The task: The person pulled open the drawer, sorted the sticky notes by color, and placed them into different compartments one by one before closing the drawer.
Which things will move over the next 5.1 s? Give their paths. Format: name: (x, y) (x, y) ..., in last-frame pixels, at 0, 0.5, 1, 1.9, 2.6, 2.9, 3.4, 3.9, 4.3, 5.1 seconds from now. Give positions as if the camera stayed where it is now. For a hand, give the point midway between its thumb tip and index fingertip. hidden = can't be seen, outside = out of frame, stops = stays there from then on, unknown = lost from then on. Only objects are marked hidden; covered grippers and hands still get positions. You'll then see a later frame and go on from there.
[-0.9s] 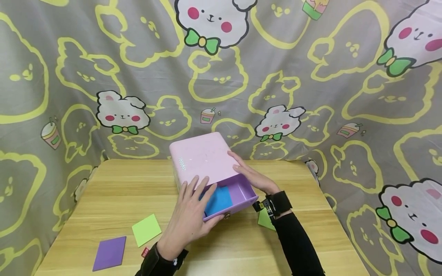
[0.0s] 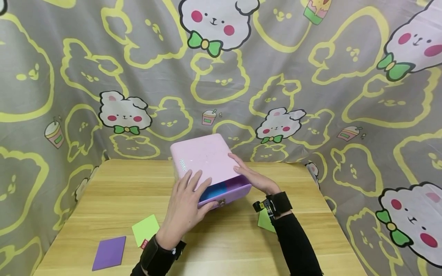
purple plastic drawer: (224, 193) (220, 192) (217, 188) stops
left hand: (214, 193) (212, 191) (211, 187) (211, 185) (209, 185) (219, 198) (224, 213) (218, 211) (214, 211) (213, 210)

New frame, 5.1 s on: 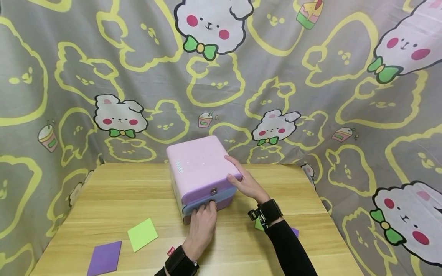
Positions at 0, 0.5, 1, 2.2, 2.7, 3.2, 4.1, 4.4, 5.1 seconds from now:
light blue plastic drawer: (211, 199) (212, 203) (214, 207) (214, 211) (215, 212) stops
left hand: (210, 212) (215, 219) (219, 224) (219, 236) (221, 239) (228, 238) (236, 254) (213, 248) (172, 217)

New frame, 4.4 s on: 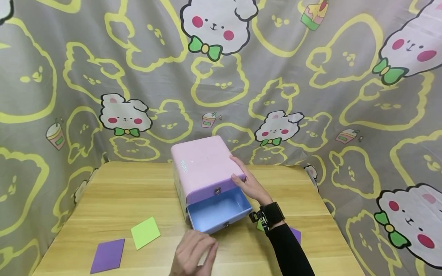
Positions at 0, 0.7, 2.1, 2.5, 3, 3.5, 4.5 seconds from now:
green sticky note pad: (146, 232) (146, 232) (143, 232) (146, 231) (150, 235) (152, 240) (154, 239)
left hand: (216, 246) (175, 216) (164, 231) (152, 226) (151, 235) stops

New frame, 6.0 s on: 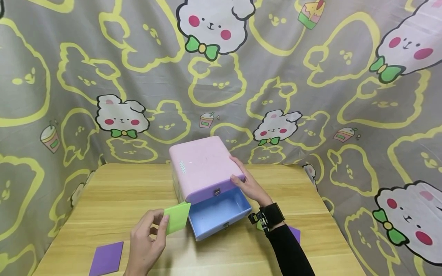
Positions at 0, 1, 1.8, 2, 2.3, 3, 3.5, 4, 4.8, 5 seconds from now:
green sticky note pad: (175, 219) (188, 218) (210, 212) (213, 212) (215, 211) (219, 213) stops
left hand: (167, 218) (179, 219) (201, 216) (205, 217) (207, 217) (213, 221) (213, 221) (207, 221) (210, 215) (210, 213)

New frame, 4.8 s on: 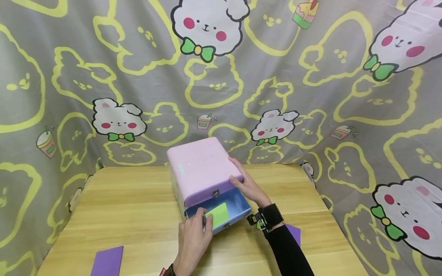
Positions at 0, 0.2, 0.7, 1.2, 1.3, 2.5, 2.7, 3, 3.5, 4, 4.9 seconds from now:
left hand: (210, 216) (209, 214) (209, 213) (211, 214) (211, 214) (206, 207) (202, 195) (201, 188) stops

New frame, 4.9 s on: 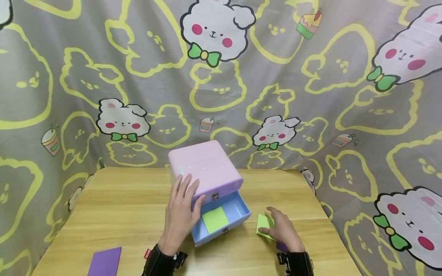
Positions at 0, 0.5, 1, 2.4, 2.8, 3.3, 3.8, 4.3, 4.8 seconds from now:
green sticky note pad: (266, 226) (265, 225) (264, 224) (264, 230) (264, 231) (264, 225) (267, 221) (269, 216) (270, 212)
right hand: (265, 221) (265, 228) (265, 230) (268, 223) (268, 227) (272, 223) (275, 219) (279, 213) (280, 210)

